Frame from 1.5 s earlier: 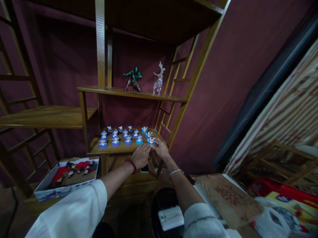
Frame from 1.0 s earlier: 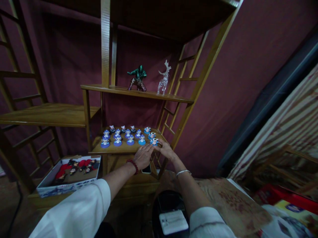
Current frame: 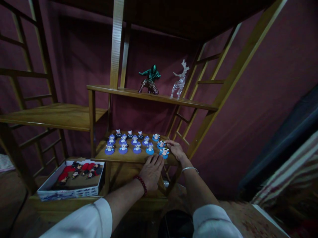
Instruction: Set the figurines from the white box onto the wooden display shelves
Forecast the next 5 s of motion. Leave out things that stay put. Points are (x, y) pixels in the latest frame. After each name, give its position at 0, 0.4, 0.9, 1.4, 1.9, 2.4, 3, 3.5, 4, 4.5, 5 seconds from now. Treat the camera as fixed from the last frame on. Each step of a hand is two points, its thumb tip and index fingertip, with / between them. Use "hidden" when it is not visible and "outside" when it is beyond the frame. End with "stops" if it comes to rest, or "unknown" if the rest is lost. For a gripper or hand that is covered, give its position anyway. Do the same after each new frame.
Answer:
right hand: (167, 145)/(165, 142) (163, 143)/(160, 136) (158, 141)/(156, 135) (157, 141)/(155, 136) (160, 141)/(159, 133) (167, 146)/(166, 141) (162, 149)/(159, 142) (160, 147)/(158, 141) (168, 146)/(167, 141) (164, 156)/(162, 145) (164, 156)/(161, 147)

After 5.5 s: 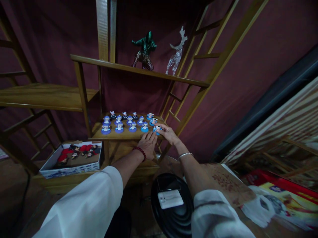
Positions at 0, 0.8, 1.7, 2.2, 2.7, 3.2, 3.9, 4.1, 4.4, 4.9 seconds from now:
right hand: (156, 130)/(154, 124) (159, 136)/(157, 125) (157, 134)/(155, 127) (157, 133)/(155, 126) (162, 132)/(155, 125) (162, 131)/(155, 124) (159, 134)/(156, 126) stops

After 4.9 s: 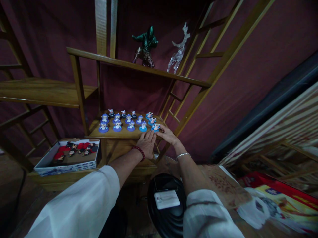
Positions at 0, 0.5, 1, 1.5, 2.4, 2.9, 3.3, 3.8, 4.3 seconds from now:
right hand: (156, 133)/(154, 127) (155, 130)/(153, 126) (155, 130)/(154, 128) (155, 131)/(154, 128) (155, 132)/(155, 125) (158, 132)/(155, 126) (160, 127)/(159, 121) (158, 127)/(155, 119) (155, 126)/(153, 119)

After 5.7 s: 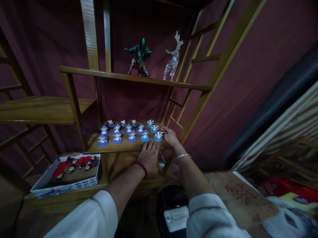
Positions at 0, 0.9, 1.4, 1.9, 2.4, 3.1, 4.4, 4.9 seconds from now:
left hand: (158, 168)/(160, 145) (159, 168)/(159, 145) (159, 167)/(159, 145) (160, 167)/(159, 145) (160, 167)/(159, 145) (154, 176)/(158, 152) (87, 228)/(93, 222) unknown
right hand: (165, 134)/(161, 127) (158, 138)/(158, 131) (158, 139)/(157, 133) (158, 140)/(156, 133) (158, 140)/(157, 133) (164, 150)/(165, 141) (132, 179)/(128, 175) (85, 212)/(83, 208)

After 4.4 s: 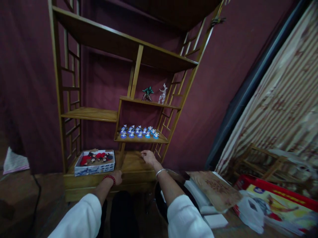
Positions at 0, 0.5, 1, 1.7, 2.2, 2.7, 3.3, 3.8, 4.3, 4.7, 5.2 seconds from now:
right hand: (143, 154)/(141, 153) (120, 169)/(117, 169) (115, 169)/(112, 168) (135, 158)/(132, 158) (162, 139)/(161, 139) (163, 131)/(161, 129) (156, 130)/(155, 128) (154, 129)/(153, 127) (153, 129)/(152, 128) (154, 129)/(153, 128) (158, 130)/(156, 128)

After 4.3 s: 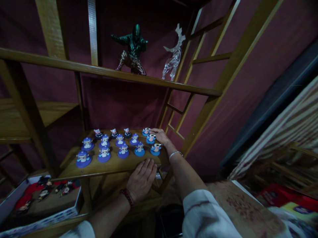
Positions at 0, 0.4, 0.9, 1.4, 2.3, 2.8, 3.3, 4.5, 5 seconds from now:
left hand: (151, 177)/(156, 166) (151, 177)/(156, 166) (151, 178)/(156, 166) (151, 179)/(156, 167) (151, 180)/(156, 167) (151, 184)/(156, 167) (151, 197)/(157, 169) (153, 201)/(157, 169) (148, 206)/(155, 174)
right hand: (148, 132)/(148, 131) (150, 132)/(148, 130) (157, 136)/(154, 132) (154, 140)/(152, 137) (154, 138)/(153, 136) (161, 141)/(158, 137) unknown

